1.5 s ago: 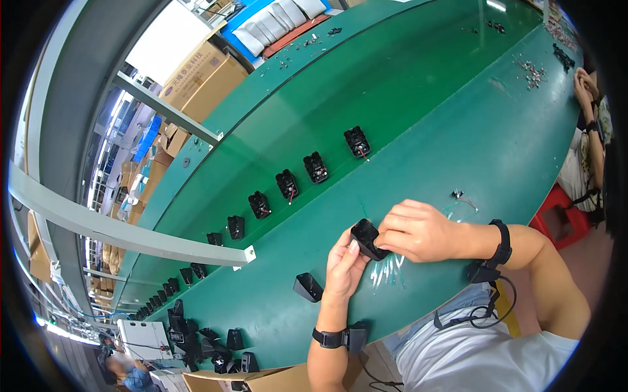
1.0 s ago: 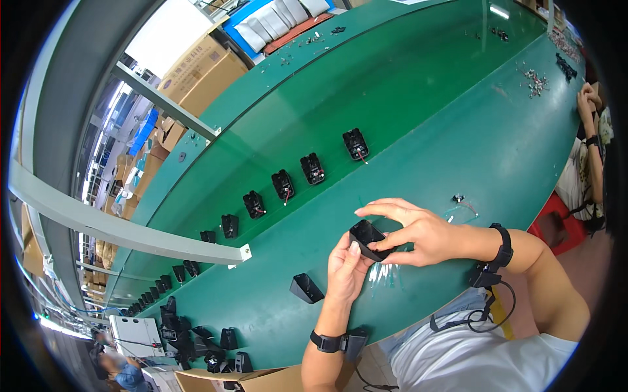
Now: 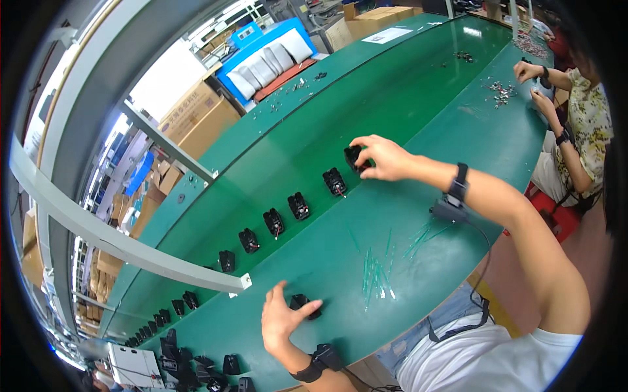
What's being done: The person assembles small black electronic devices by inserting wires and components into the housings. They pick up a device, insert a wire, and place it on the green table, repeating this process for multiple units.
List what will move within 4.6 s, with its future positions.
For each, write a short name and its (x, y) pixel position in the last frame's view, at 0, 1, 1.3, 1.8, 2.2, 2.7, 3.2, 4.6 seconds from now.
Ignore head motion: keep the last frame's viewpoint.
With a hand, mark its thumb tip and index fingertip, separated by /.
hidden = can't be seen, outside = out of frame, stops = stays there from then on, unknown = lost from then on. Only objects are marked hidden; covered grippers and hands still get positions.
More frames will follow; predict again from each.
black housing with silver rim: (305, 307) (324, 260) (331, 257) (357, 255) (362, 247) (368, 241) (374, 243) (388, 243)
small wired circuit board: (433, 210) (435, 212) (402, 214) (362, 242) (367, 248) (374, 246) (378, 247) hidden
left hand: (315, 305)/(282, 283) (341, 265)/(321, 247) (348, 262)/(333, 241) (377, 262)/(358, 240) (382, 262)/(348, 234) (386, 258)/(355, 232) (390, 258)/(362, 228) (396, 255)/(378, 233)
right hand: (365, 177)/(360, 168) (443, 210)/(431, 211) (415, 214)/(401, 208) (372, 248)/(361, 235) (378, 256)/(374, 249) (379, 255)/(377, 250) (387, 255)/(382, 250) (397, 239)/(391, 245)

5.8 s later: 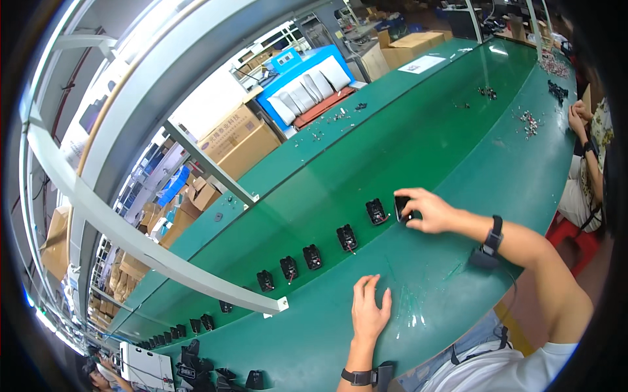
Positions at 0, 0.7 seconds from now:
black housing with silver rim: (403, 208) (401, 191)
right hand: (411, 224)/(406, 218) (426, 209)/(417, 197)

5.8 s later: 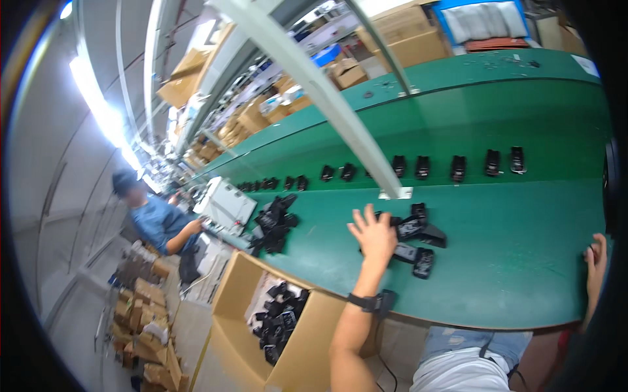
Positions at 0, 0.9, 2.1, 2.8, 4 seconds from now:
black plastic housing: hidden (527, 230) (521, 216) (540, 212) (525, 224)
small wired circuit board: hidden (530, 231) (526, 244) (525, 235) hidden
left hand: (395, 227)/(389, 211) (517, 235)/(518, 221) (500, 210)/(508, 206) (515, 224)/(519, 212) (529, 221)/(530, 209)
right hand: (594, 251)/(596, 245) (524, 229)/(524, 224) (524, 260)/(521, 253) (529, 240)/(531, 234) (535, 250)/(537, 233)

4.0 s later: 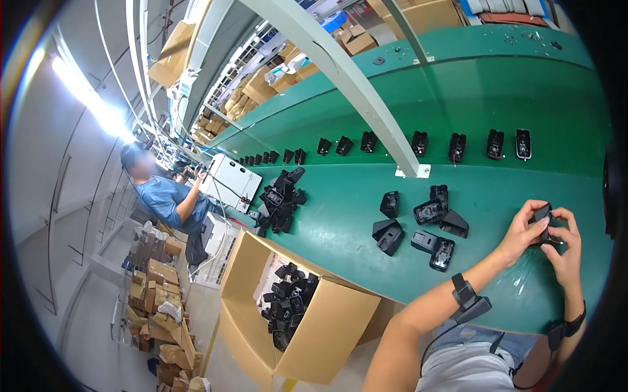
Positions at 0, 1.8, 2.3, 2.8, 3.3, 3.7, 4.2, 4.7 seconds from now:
black plastic housing: (543, 225) (549, 147) stops
black housing with silver rim: (443, 255) (443, 255) (446, 242) (449, 246) (459, 251) (534, 227) (539, 234) (540, 235)
small wired circuit board: hidden hidden hidden hidden (582, 256) (566, 234) (554, 251) (557, 255)
left hand: (544, 218)/(544, 204) (446, 255)/(439, 237) (449, 256)/(443, 253) (454, 258)/(447, 248) (460, 251)/(459, 252) (540, 229)/(537, 200) (540, 249)/(544, 212) (536, 249)/(545, 212)

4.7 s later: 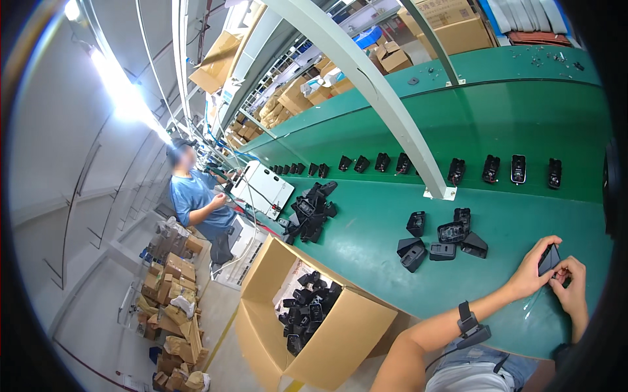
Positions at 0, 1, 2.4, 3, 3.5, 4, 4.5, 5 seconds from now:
black housing with silver rim: (548, 260) (544, 272) (543, 272) (545, 269) (547, 273) (549, 280) (554, 267) (561, 266)
small wired circuit board: (564, 280) hidden (555, 274) (546, 280) hidden hidden hidden hidden
left hand: (546, 273)/(556, 238) (546, 282)/(557, 249) (537, 292)/(553, 246) (539, 292)/(551, 243) (540, 300)/(553, 248) (541, 306)/(558, 253) (548, 290)/(548, 241) (548, 282)/(557, 248)
right hand: (554, 283)/(559, 275) (552, 279)/(555, 274) (560, 273)/(559, 266) (546, 289)/(549, 283) (547, 291)/(550, 285) (546, 296)/(547, 283) (548, 295)/(557, 268) (569, 273)/(564, 263)

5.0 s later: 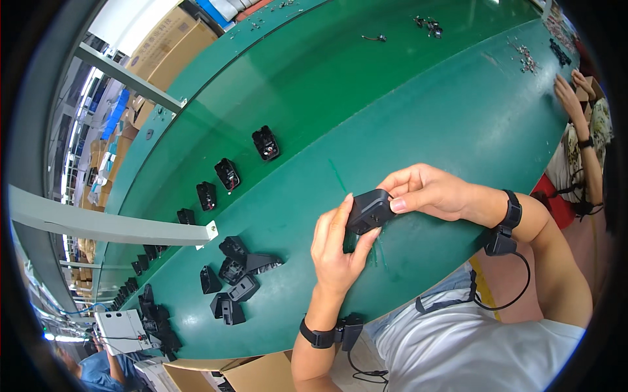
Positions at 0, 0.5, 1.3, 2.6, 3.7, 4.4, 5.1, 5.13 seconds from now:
black housing with silver rim: (370, 212) (373, 215) (329, 170) (279, 137) stops
black plastic housing: (262, 264) (262, 264) (262, 264) (282, 254) (356, 220) (356, 228) (372, 233) (372, 232)
small wired circuit board: hidden (490, 153) hidden (483, 146) (362, 228) (368, 235) hidden hidden
left hand: (374, 227)/(349, 195) (375, 229)/(354, 198) (327, 227)/(306, 206) (297, 268)/(281, 245) (377, 237)/(332, 193) (375, 242)/(334, 187) (395, 242)/(360, 201) (393, 241)/(361, 203)
right hand: (392, 204)/(375, 199) (392, 204)/(381, 213) (348, 187)/(339, 174) (477, 152)/(469, 144) (372, 228)/(373, 220) (388, 248)/(372, 239) (383, 223)/(373, 231) (384, 220)/(372, 230)

